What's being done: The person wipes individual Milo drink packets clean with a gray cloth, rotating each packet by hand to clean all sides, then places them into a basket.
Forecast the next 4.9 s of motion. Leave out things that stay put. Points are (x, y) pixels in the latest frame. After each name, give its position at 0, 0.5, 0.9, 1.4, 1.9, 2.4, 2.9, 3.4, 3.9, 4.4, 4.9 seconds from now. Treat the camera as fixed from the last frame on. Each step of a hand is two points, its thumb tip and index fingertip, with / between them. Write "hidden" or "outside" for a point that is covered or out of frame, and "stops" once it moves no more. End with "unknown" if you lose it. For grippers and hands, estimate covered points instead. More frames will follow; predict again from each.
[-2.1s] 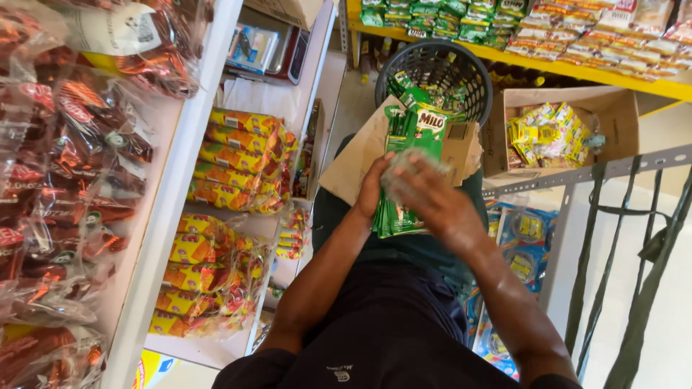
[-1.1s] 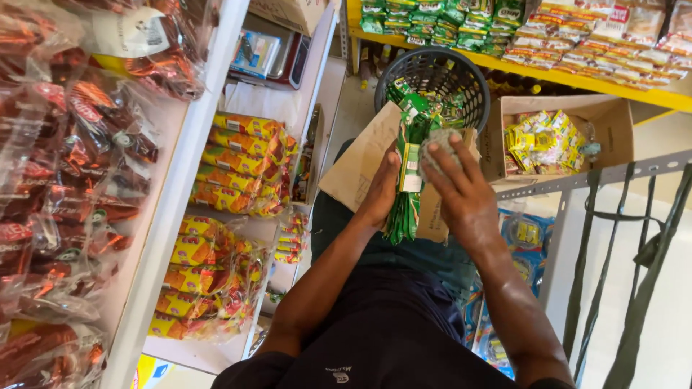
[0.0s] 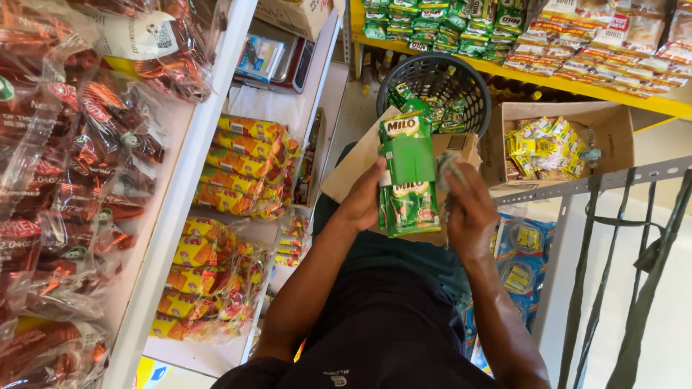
bundle of green Milo packets: (409, 173) (404, 174) (401, 182) (397, 176) (411, 186) (404, 182) (407, 190) (406, 180) (405, 171) (409, 173) (409, 177)
gray cloth: (449, 170) (442, 164) (424, 170) (441, 182) (432, 179) (413, 199) (444, 166) (419, 195) (442, 179) (410, 190) (410, 189)
left hand: (384, 160)/(407, 157) (388, 169)/(397, 154) (382, 165)/(409, 168) (379, 162)/(411, 169) (398, 173)/(418, 170) (394, 162)/(424, 167) (394, 176)/(419, 169) (391, 183)/(409, 186) (377, 153)/(411, 155) (395, 170)/(409, 159) (394, 170)/(405, 159)
right hand: (463, 191)/(453, 168) (451, 192)/(432, 172) (433, 201)/(409, 182) (457, 187)/(449, 168) (446, 202)/(427, 180) (428, 219)/(409, 200) (439, 196)/(427, 175) (414, 220)/(405, 198) (442, 194)/(437, 177) (426, 206)/(409, 187) (409, 204)/(407, 188)

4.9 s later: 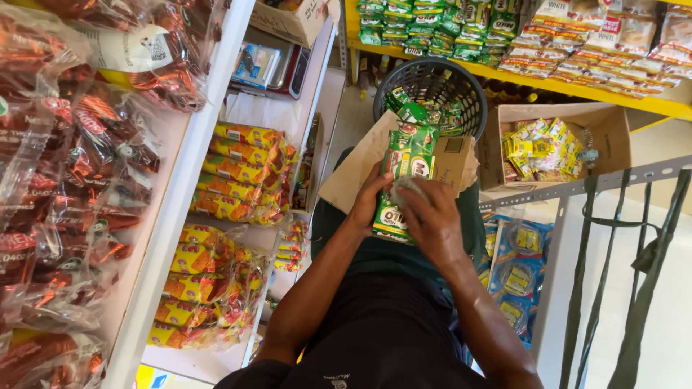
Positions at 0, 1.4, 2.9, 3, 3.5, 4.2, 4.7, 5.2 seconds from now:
bundle of green Milo packets: (404, 179) (402, 183) (407, 194) (406, 195) (413, 202) stops
gray cloth: (405, 191) (428, 198) (453, 168) (453, 171) (466, 168) (462, 172) (485, 164) (481, 173)
left hand: (390, 173)/(400, 161) (380, 166)/(400, 158) (402, 186)/(398, 148) (402, 187)/(399, 150) (410, 193)/(409, 156) (409, 194)/(409, 158) (410, 196)/(408, 162) (414, 195)/(410, 160)
right hand: (405, 206)/(402, 190) (421, 208)/(423, 194) (440, 177)/(437, 163) (441, 184)/(438, 169) (450, 172)/(454, 163) (455, 185)/(445, 170) (468, 166)/(473, 156) (464, 169)/(472, 158)

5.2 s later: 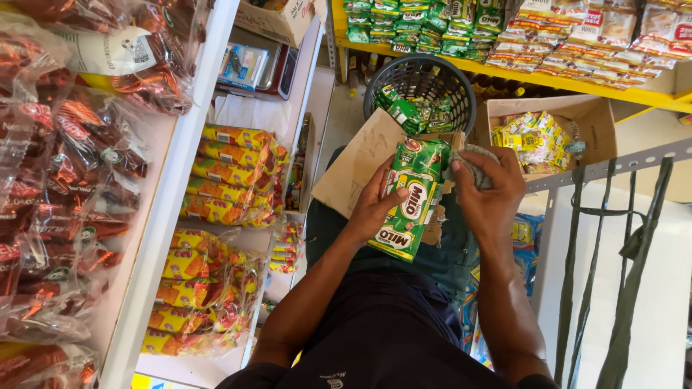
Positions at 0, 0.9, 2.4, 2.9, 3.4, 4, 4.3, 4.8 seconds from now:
gray cloth: (474, 166) (462, 168) (455, 190) (457, 191) (459, 194) (446, 202) (447, 203) (475, 180)
right hand: (457, 163)/(464, 151) (455, 165)/(455, 160) (448, 176)/(449, 150) (449, 180)/(449, 158) (455, 185)/(451, 165) (448, 181)/(443, 186) (444, 182)/(444, 187) (494, 160)/(494, 152)

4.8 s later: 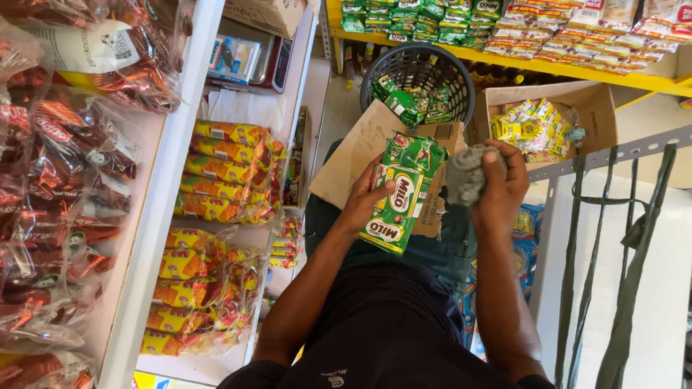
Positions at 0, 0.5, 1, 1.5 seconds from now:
gray cloth: (470, 174) (433, 169) (449, 172) (454, 176)
right hand: (489, 154)/(489, 145) (421, 179)/(423, 166) (448, 172)/(447, 146) (461, 158)/(463, 148)

